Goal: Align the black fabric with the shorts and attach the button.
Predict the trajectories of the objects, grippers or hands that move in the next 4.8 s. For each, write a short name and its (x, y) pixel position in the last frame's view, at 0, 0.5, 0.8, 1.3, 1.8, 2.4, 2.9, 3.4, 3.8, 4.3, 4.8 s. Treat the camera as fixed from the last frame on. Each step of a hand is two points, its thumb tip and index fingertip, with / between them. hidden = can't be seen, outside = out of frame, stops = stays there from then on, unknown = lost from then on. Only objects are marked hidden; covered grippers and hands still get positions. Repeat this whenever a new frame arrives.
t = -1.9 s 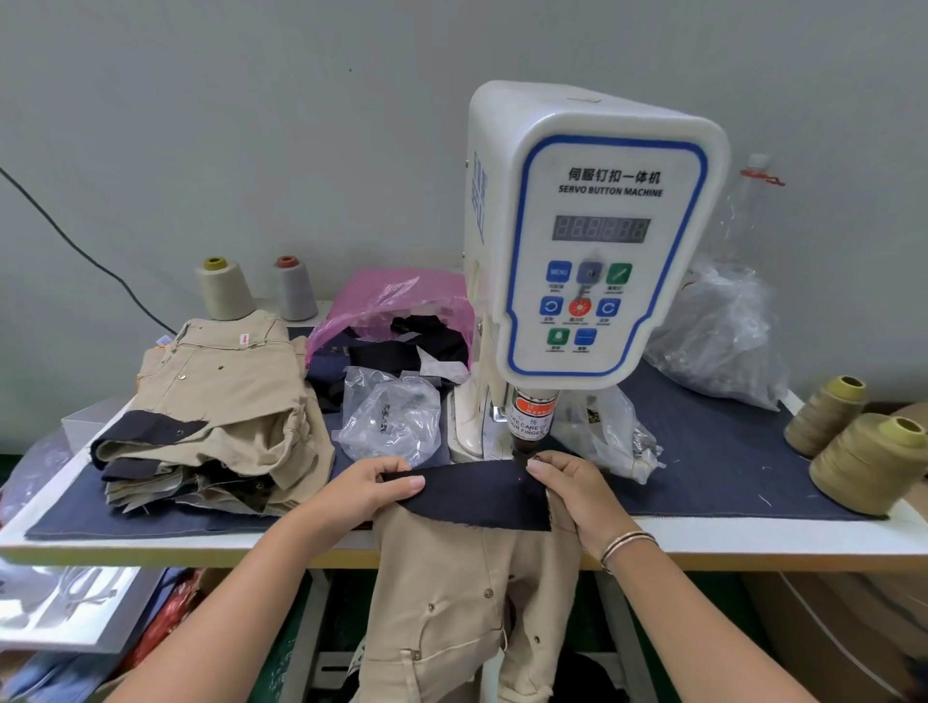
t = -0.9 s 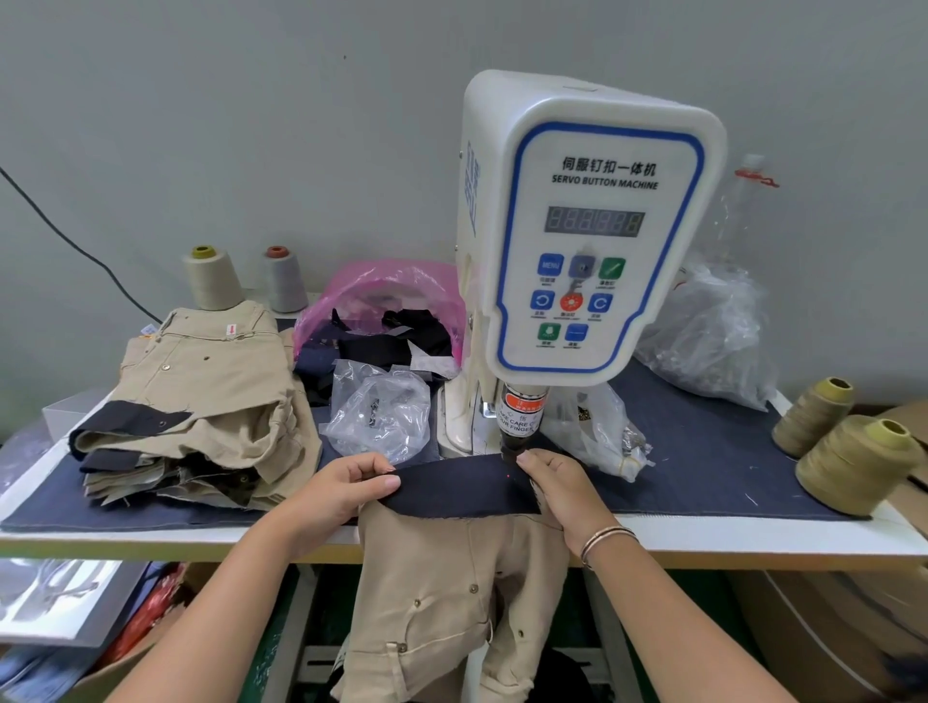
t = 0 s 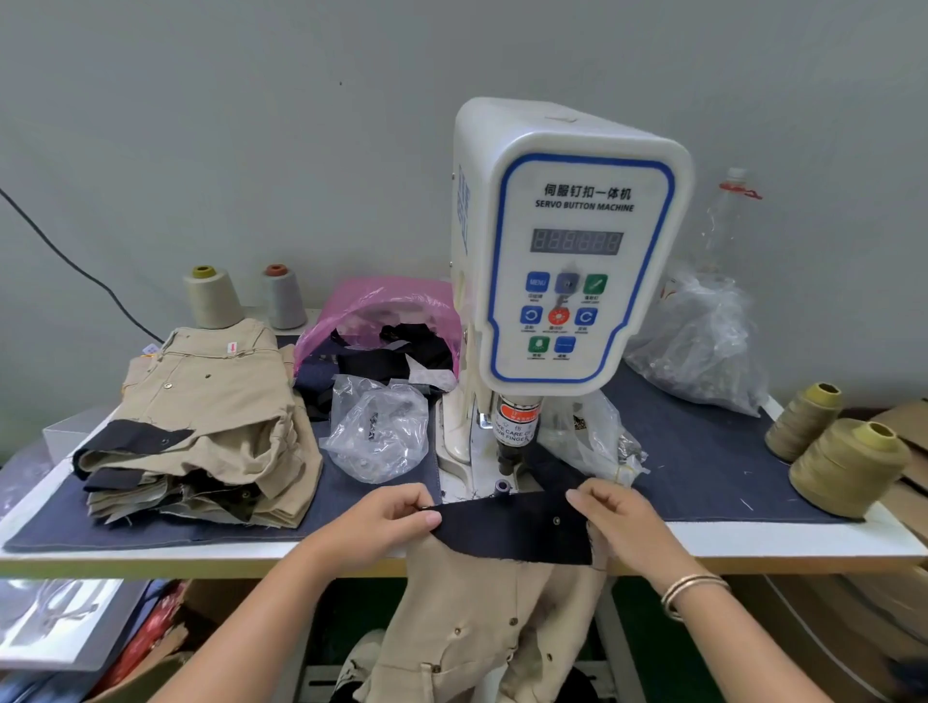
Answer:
khaki shorts with black hem panel: (486, 602) (456, 605) (453, 604) (452, 605) (455, 602) (448, 606) (438, 608) (419, 612) (416, 603) stops
small metal button tack: hidden hidden hidden hidden (577, 421) (515, 470) (517, 478) hidden hidden hidden hidden
left hand: (440, 517)/(425, 529) (445, 525)/(435, 533) (446, 522)/(432, 530) (445, 522)/(429, 531) (445, 521)/(429, 531) (444, 521)/(428, 532) (444, 521)/(427, 531) (430, 522)/(445, 515) (419, 525)/(441, 511) (435, 525)/(461, 506) (434, 520)/(455, 509)
right hand: (565, 498)/(572, 524) (579, 426)/(585, 421) (580, 420)/(578, 425) (575, 424)/(571, 426) (578, 429)/(579, 425) (508, 471)/(498, 479) (518, 474)/(500, 477) (385, 423)/(377, 429) (381, 427)/(379, 426) (372, 426)/(368, 425) (375, 427)/(372, 419)

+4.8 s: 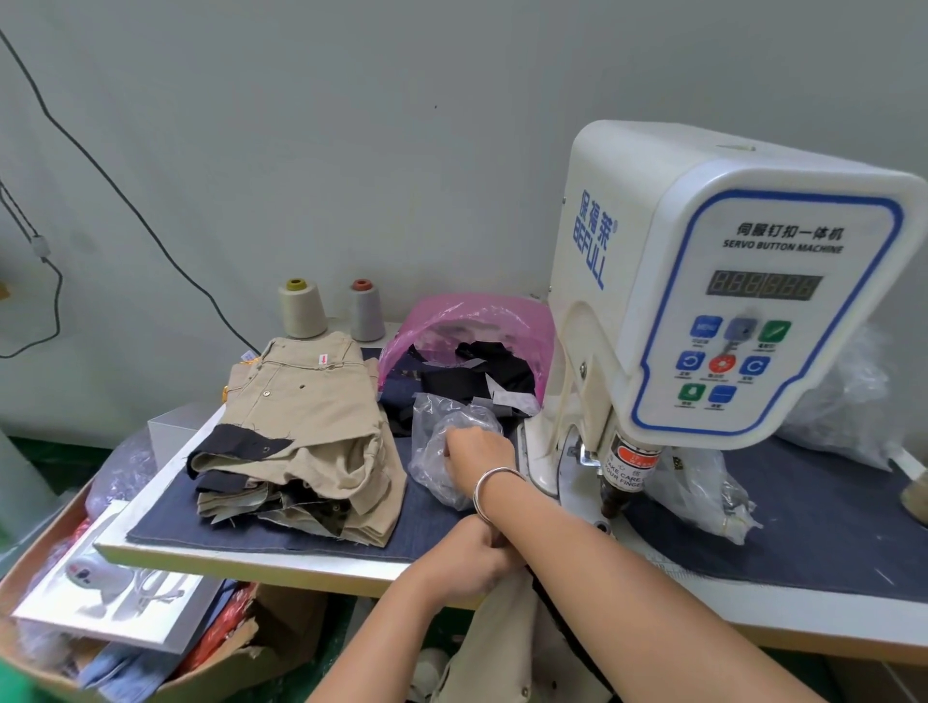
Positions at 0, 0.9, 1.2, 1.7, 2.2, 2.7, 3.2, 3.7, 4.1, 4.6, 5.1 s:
khaki shorts with black hem panel: (508, 645) (509, 646) (509, 644) (507, 644) (507, 643) (513, 662) (509, 658) (511, 661) (510, 658) (529, 650) (533, 657)
left hand: (527, 558)/(551, 549) (528, 559)/(553, 544) (530, 557)/(553, 542) (525, 560)/(550, 556) (529, 555)/(548, 549) (540, 546)/(549, 524) (525, 555)/(539, 568) (520, 552)/(547, 562) (536, 549)/(545, 549) (538, 548)/(529, 561) (546, 557)/(534, 566)
right hand: (457, 449)/(453, 439) (457, 450)/(456, 449) (457, 448)/(455, 448) (477, 448)/(469, 444) (465, 445)/(467, 441) (501, 516)/(500, 520) (499, 515)/(493, 515) (499, 515)/(489, 509) (513, 513)/(510, 521) (601, 523)/(615, 537) (615, 549)/(613, 531)

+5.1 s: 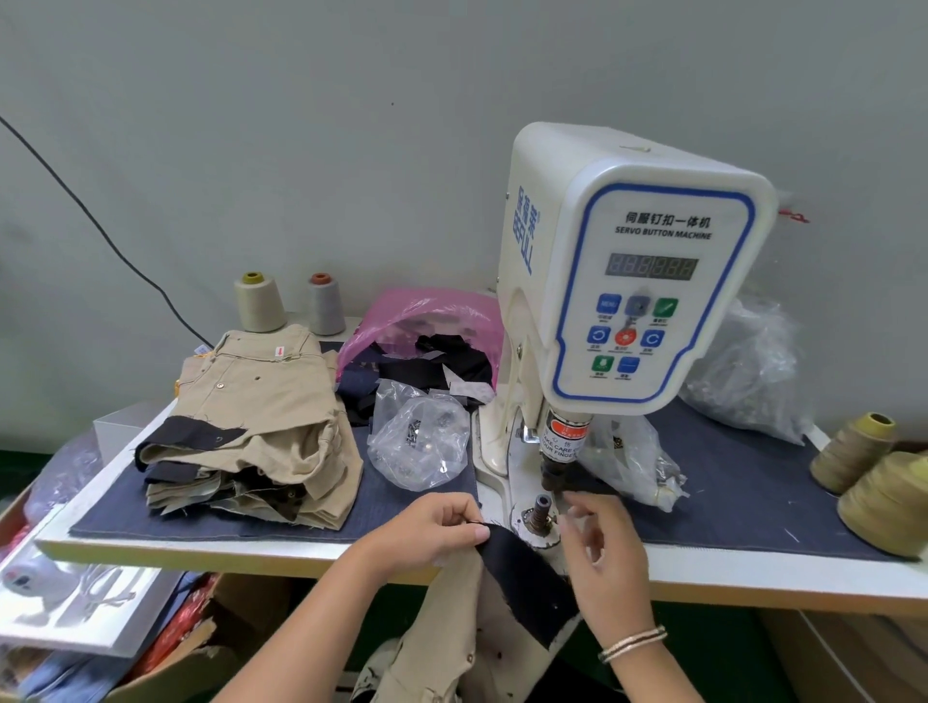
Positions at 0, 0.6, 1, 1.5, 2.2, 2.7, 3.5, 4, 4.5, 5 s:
khaki shorts with black hem panel: (478, 620) (533, 597) (541, 595) (561, 613) (542, 615) (549, 598) (544, 590) (473, 612) (466, 600) (469, 602)
left hand: (492, 529)/(481, 538) (519, 500)/(509, 506) (516, 494)/(509, 499) (526, 521)/(523, 529) (521, 513)/(516, 521) (525, 498)/(519, 506) (514, 491)/(511, 498) (461, 493)/(460, 499) (448, 489)/(449, 498) (448, 490)/(449, 499)
right hand: (555, 519)/(551, 501) (568, 500)/(572, 516) (574, 496)/(572, 500) (581, 521)/(581, 528) (570, 542)/(590, 574) (586, 497)/(587, 516) (583, 490)/(583, 508) (628, 458)/(613, 463) (617, 448)/(619, 442) (616, 443)/(615, 444)

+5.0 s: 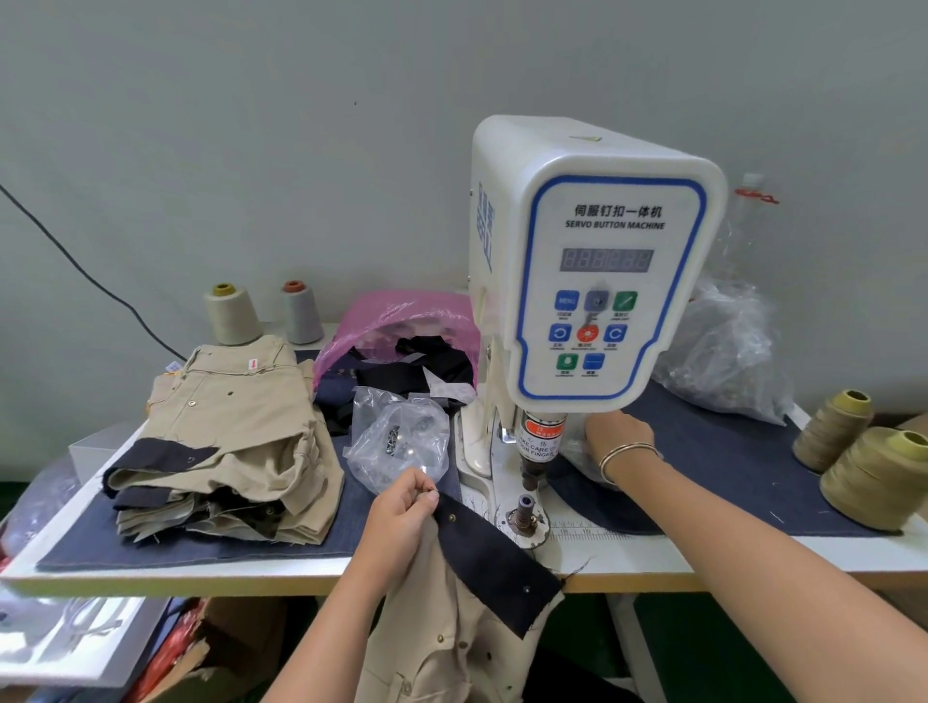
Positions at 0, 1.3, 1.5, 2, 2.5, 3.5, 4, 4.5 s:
right hand: (599, 436)/(599, 436) (537, 489)/(541, 508) (529, 491)/(529, 503) (553, 488)/(540, 479) (620, 441)/(610, 436) (595, 453)/(597, 444) (606, 429)/(612, 452) (551, 483)/(557, 508)

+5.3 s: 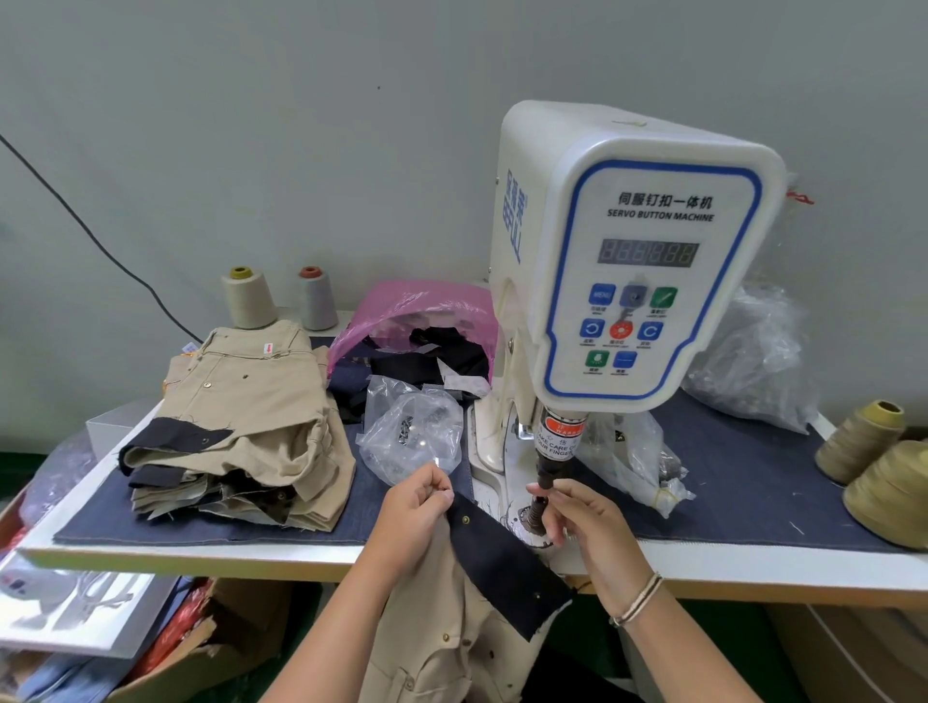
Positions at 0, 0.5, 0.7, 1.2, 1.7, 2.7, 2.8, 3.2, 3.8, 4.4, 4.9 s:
khaki shorts with black hem panel: (464, 612) (446, 615) (453, 611) (446, 601) (444, 608) (465, 605) (464, 604) (463, 605) (463, 607) (443, 619) (459, 570)
small metal button cap: hidden hidden hidden hidden (432, 439) (543, 497) (542, 496) (541, 498) (540, 501) (542, 498) hidden
left hand: (448, 495)/(445, 505) (448, 499)/(454, 503) (444, 503)/(458, 494) (448, 504)/(456, 509) (454, 498)/(466, 495) (452, 498)/(456, 505) (453, 498)/(456, 506) (454, 496)/(454, 505) (453, 497)/(456, 505) (446, 497)/(449, 490) (456, 493)/(461, 491)
right hand: (547, 488)/(524, 488) (458, 497)/(423, 498) (410, 426)/(406, 438) (414, 430)/(412, 418) (435, 443)/(427, 447) (563, 501)/(558, 485) (563, 498)/(558, 479) (552, 524)/(534, 495) (560, 570)/(529, 515) (422, 467)/(389, 449) (400, 374)/(389, 355)

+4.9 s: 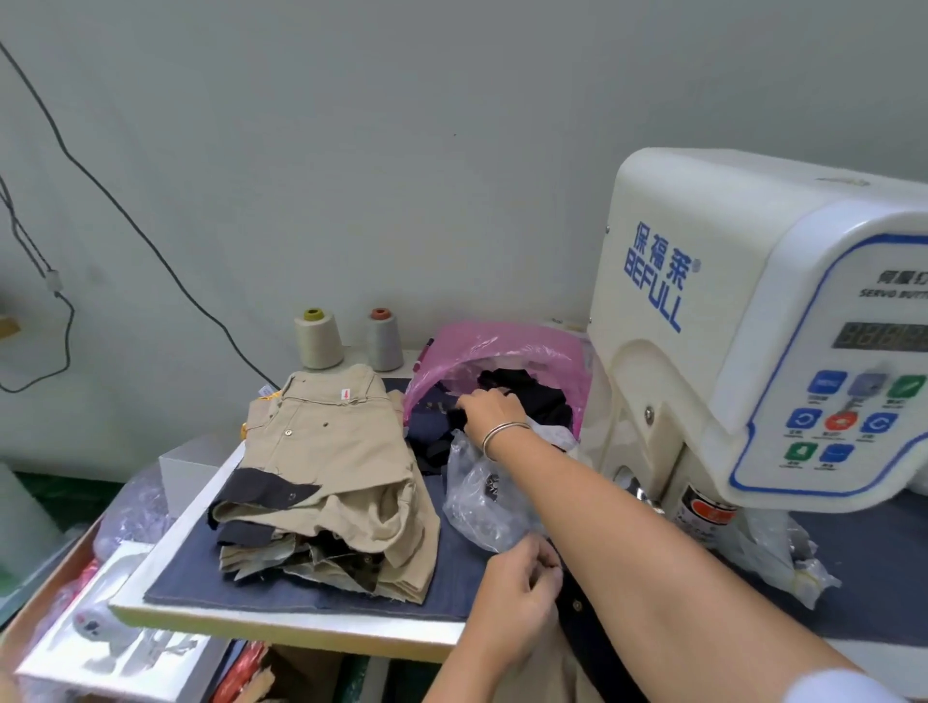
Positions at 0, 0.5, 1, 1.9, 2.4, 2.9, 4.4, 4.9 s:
khaki shorts with black hem panel: (566, 659) (570, 674) outside outside outside outside outside outside
black fabric scrap: (464, 415) (464, 395) (536, 615) (742, 667) (791, 636) (825, 550) (630, 665) (624, 681)
left hand: (555, 566)/(559, 562) (551, 572)/(557, 572) (552, 568)/(538, 566) (725, 559)/(748, 587) outside/(563, 685) (564, 647)/(580, 610) (664, 577)/(613, 625) (651, 551)/(610, 590)
right hand: (476, 422)/(463, 401) (467, 385)/(466, 387) (534, 619)/(552, 645) (725, 639)/(775, 681) (749, 572)/(756, 590) (843, 508)/(850, 531) (607, 668)/(627, 679) (580, 659)/(613, 685)

